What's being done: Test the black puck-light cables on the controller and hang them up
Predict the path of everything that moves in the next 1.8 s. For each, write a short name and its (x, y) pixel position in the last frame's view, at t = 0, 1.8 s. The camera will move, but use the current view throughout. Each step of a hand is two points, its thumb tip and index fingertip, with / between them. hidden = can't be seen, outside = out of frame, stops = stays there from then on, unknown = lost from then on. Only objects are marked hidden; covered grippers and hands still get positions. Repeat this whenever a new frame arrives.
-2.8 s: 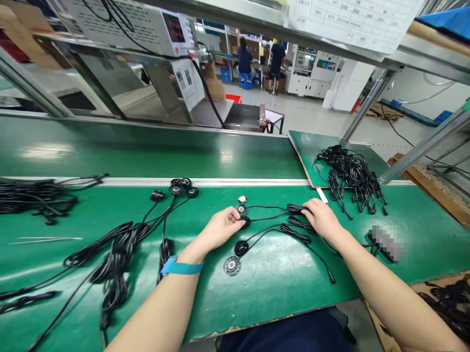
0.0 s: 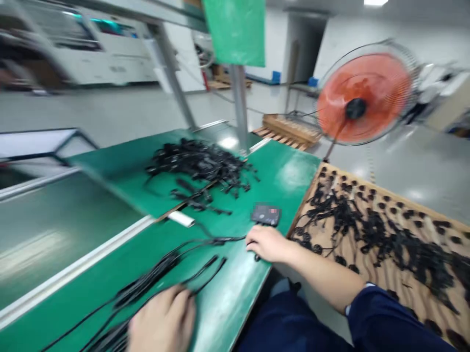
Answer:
black controller connector lead: (253, 244) (245, 263)
right hand: (244, 252)/(246, 249) (236, 260)/(238, 257)

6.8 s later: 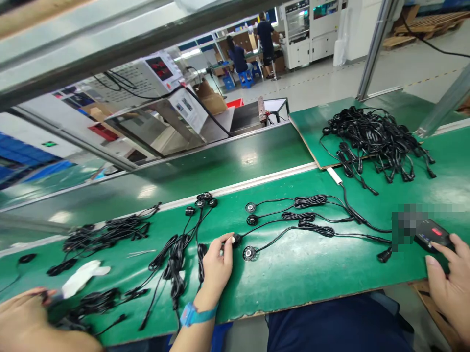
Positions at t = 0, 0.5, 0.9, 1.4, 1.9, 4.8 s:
black puck-light cable: (310, 204) (310, 204) (310, 204) (310, 204) (311, 208) (325, 216)
small whitish test piece: (233, 240) (237, 243) (242, 244) stops
left hand: (231, 240)/(233, 237) (236, 244)/(232, 244) (297, 239)/(298, 231) (362, 249)/(355, 250) (330, 204)/(329, 205) (388, 249)/(390, 251)

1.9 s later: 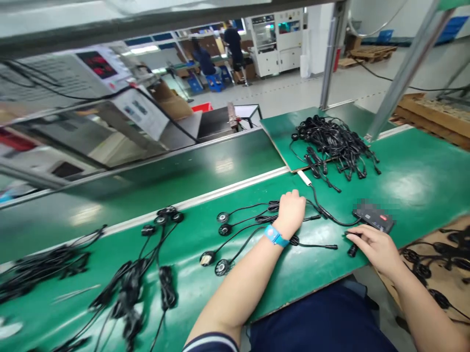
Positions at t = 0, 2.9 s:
black puck-light cable: (283, 211) (296, 217)
left hand: (299, 205)/(299, 207) (348, 238)/(351, 240)

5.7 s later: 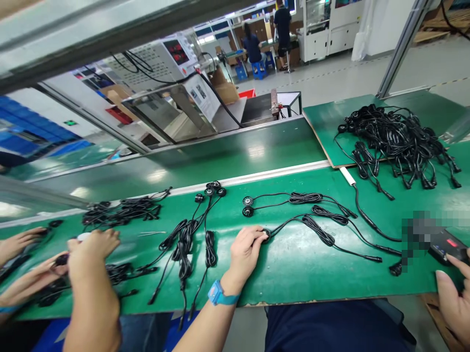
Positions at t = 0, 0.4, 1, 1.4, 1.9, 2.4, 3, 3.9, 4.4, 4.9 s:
black puck-light cable: (305, 198) (305, 198) (305, 198) (305, 198) (305, 198) (305, 198) (305, 198) hidden hidden (324, 201)
black puck-light cable: (330, 215) (330, 215) (329, 215) (326, 215) (321, 216) (322, 215) (316, 214) hidden hidden hidden
small whitish test piece: (264, 234) (263, 232) (245, 208) (244, 209) (252, 210) (253, 211) (253, 211) hidden hidden hidden
black controller connector lead: (399, 260) (399, 260) (399, 260) (399, 260) (399, 261) (396, 261) (402, 259) (395, 255) (389, 254) (390, 256)
left hand: (263, 235)/(265, 238) (261, 233)/(260, 237) (246, 207)/(245, 209) (246, 208)/(245, 208) (256, 208)/(251, 205) (387, 255)/(382, 258) (378, 253)/(366, 256) unknown

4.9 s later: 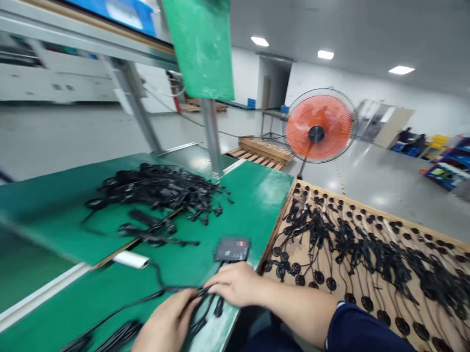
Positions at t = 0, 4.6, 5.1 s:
black puck-light cable: (81, 342) outside outside
black controller connector lead: (214, 296) hidden (223, 283)

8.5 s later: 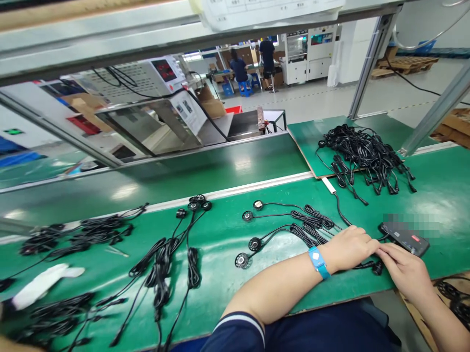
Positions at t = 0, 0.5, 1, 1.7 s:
left hand: (374, 249)/(369, 249) (344, 233)/(346, 218) (262, 206)/(260, 202) (263, 207)/(259, 202)
right hand: (378, 252)/(372, 249) (383, 256)/(381, 247) (408, 264)/(413, 253) (408, 264)/(413, 249)

